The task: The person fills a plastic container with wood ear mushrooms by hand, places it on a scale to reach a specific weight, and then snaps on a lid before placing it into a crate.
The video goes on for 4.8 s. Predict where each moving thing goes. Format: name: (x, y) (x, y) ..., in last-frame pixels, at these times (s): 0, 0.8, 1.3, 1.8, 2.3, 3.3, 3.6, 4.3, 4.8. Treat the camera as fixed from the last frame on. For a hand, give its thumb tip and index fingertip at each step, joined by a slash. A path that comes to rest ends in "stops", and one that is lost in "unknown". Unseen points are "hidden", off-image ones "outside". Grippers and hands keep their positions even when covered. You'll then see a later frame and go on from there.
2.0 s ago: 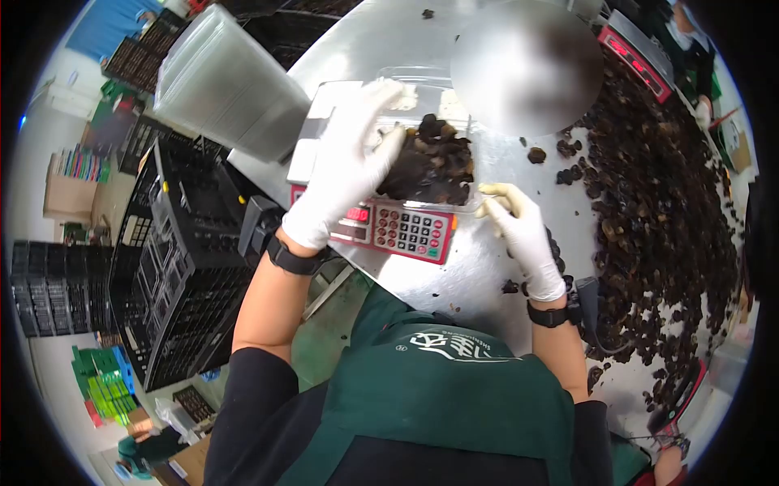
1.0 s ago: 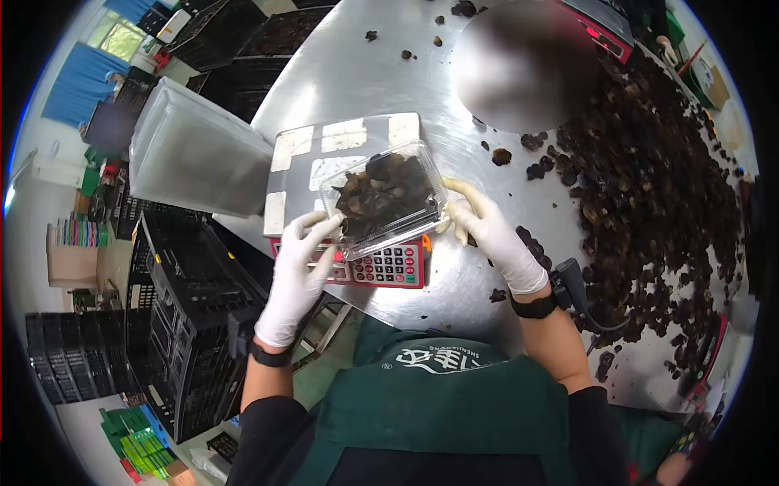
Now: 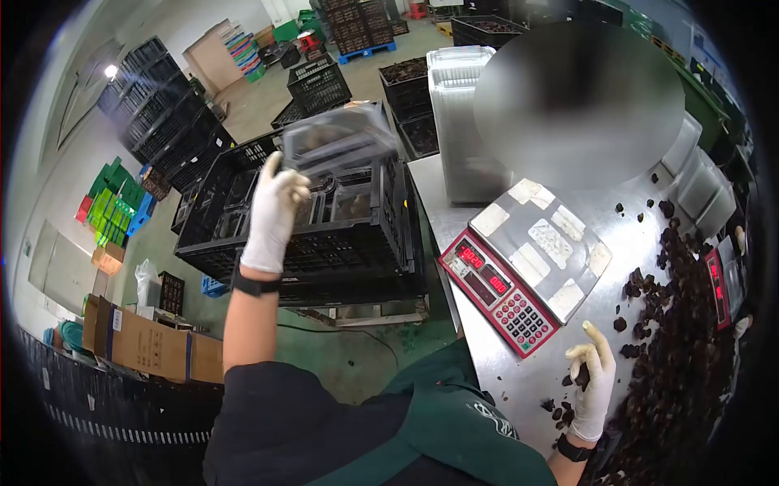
clear plastic clamshell container: hidden hidden (488, 45) (579, 271) (582, 287) (591, 298) (588, 299) (573, 285) (569, 274)
handful of wood ear mushrooms: hidden hidden hidden hidden hidden hidden (585, 480) (609, 442) (632, 349)
left hand: (293, 173)/(282, 155) (460, 82)/(461, 75) (468, 51)/(466, 41) (546, 297)/(558, 295) (543, 321)/(556, 316) (551, 318)/(564, 313) (548, 318)/(561, 313) (532, 275)/(543, 261) (528, 278)/(546, 258)
right hand: (590, 345)/(585, 326) (585, 455)/(589, 444) (587, 468)/(609, 466) (601, 440)/(625, 432) (614, 460)/(621, 456) outside (569, 480)/(606, 478) (616, 439)/(622, 433) (647, 339)/(637, 331)

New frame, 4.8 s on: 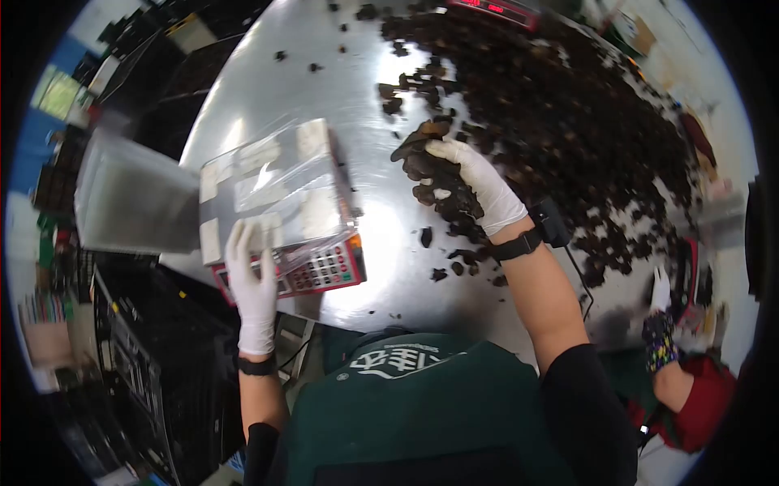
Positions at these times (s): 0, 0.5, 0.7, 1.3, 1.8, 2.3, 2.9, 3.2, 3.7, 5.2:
clear plastic clamshell container: (287, 200) (288, 184) (294, 195) (298, 196) (297, 196) (283, 196) (297, 193) (292, 199) stops
handful of wood ear mushrooms: (432, 164) (313, 192) (303, 203) (303, 203) (303, 203) hidden hidden hidden hidden hidden
handful of wood ear mushrooms: hidden (495, 237) (495, 237) (489, 239) (455, 215) (315, 182) hidden hidden hidden hidden
left hand: (264, 252)/(250, 225) (262, 247)/(238, 218) (271, 240)/(262, 209) (285, 238)/(269, 203) (284, 240)/(266, 206) (279, 245)/(253, 204) (278, 241)/(257, 203) (265, 239)/(238, 201) (190, 260)/(168, 238) (184, 192)/(172, 169)
right hand: (426, 146)/(406, 152) (265, 240)/(267, 211) (383, 219)/(381, 191) (480, 251)/(487, 231) (446, 228)/(445, 214) (320, 180)/(323, 173) (479, 131)/(486, 108) (513, 162)/(514, 151) (453, 135)/(445, 156) (511, 196)/(511, 200)

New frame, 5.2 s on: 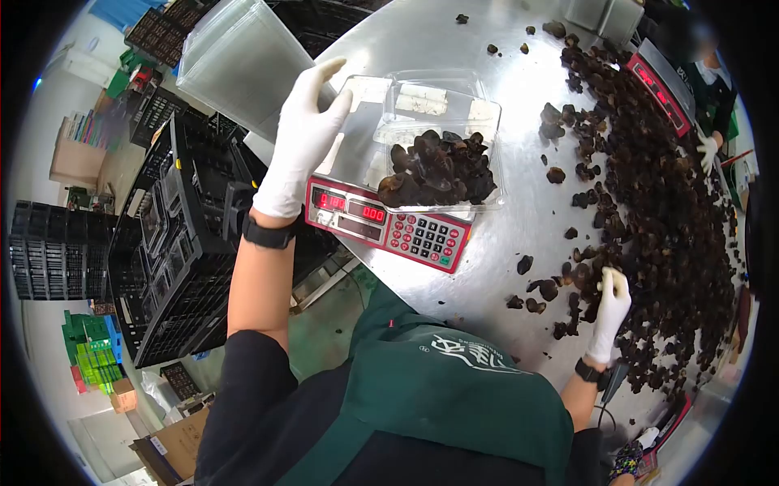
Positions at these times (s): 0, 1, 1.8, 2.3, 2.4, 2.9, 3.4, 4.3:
clear plastic clamshell container: (436, 158) (440, 164) (435, 164) (441, 194) (404, 200) (110, 258) hidden hidden
left hand: (345, 92)/(340, 61) (375, 188)/(386, 140) (378, 197)/(383, 170) (362, 248)/(357, 201) (308, 266)/(306, 215) (115, 278)/(111, 276) (130, 173)/(127, 162) (258, 49)/(254, 30)
right hand: (606, 273)/(603, 276) (516, 201)/(516, 177) (493, 202)/(491, 176) (492, 245)/(493, 205) (474, 261)/(475, 211) (531, 265)/(524, 226) (567, 296)/(562, 267) (604, 333)/(638, 321)

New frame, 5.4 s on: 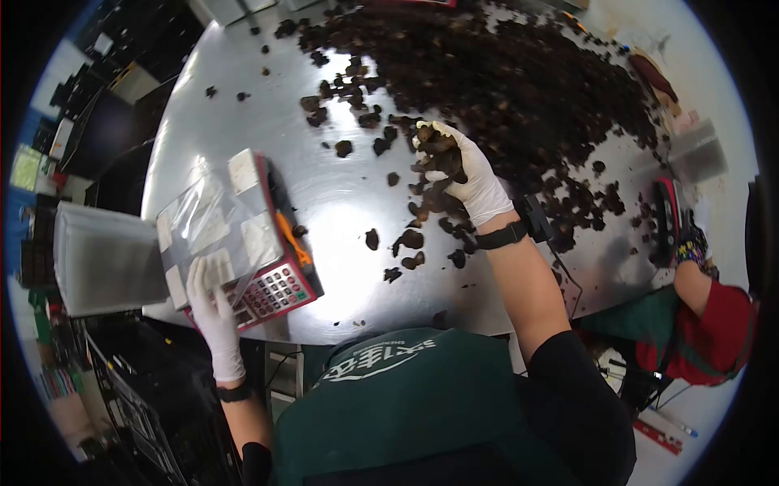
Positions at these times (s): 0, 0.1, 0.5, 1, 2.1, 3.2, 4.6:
clear plastic clamshell container: (222, 233) (219, 234) (217, 245) (223, 250) (234, 238) (234, 238) (241, 230)
handful of wood ear mushrooms: (438, 153) (390, 158) (226, 226) (221, 247) (243, 246) stops
wood ear mushroom piece: hidden hidden hidden hidden (287, 280) (395, 294) hidden
left hand: (214, 289)/(202, 261) (217, 288)/(204, 260) (217, 268)/(193, 252) (197, 271)/(191, 268) (276, 290)/(272, 273) (347, 314)/(356, 277) (236, 272)/(224, 249)
right hand: (437, 121)/(415, 126) (385, 121)/(362, 131) (198, 199)/(193, 219) (190, 237)/(194, 237) (318, 286)/(299, 278) (393, 270)/(371, 290) (507, 190)/(526, 167)

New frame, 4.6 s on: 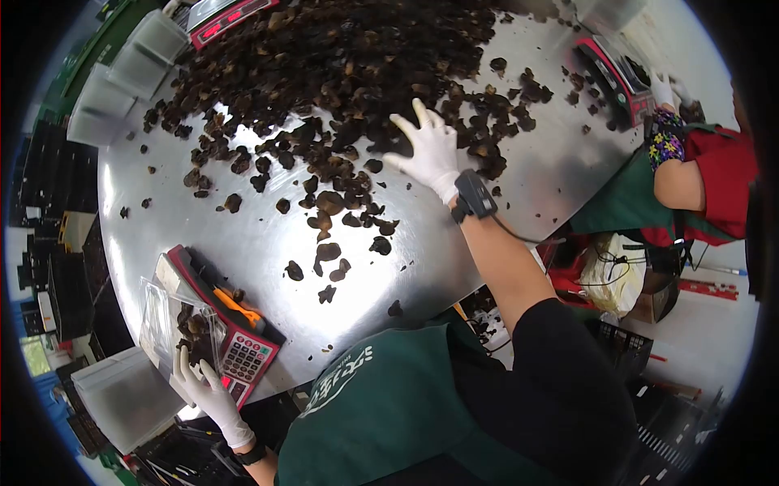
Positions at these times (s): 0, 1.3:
clear plastic clamshell container: (185, 328) (180, 347)
left hand: (200, 362)/(182, 349) (172, 376)/(160, 358)
right hand: (395, 150)/(400, 115) (180, 343)/(151, 323)

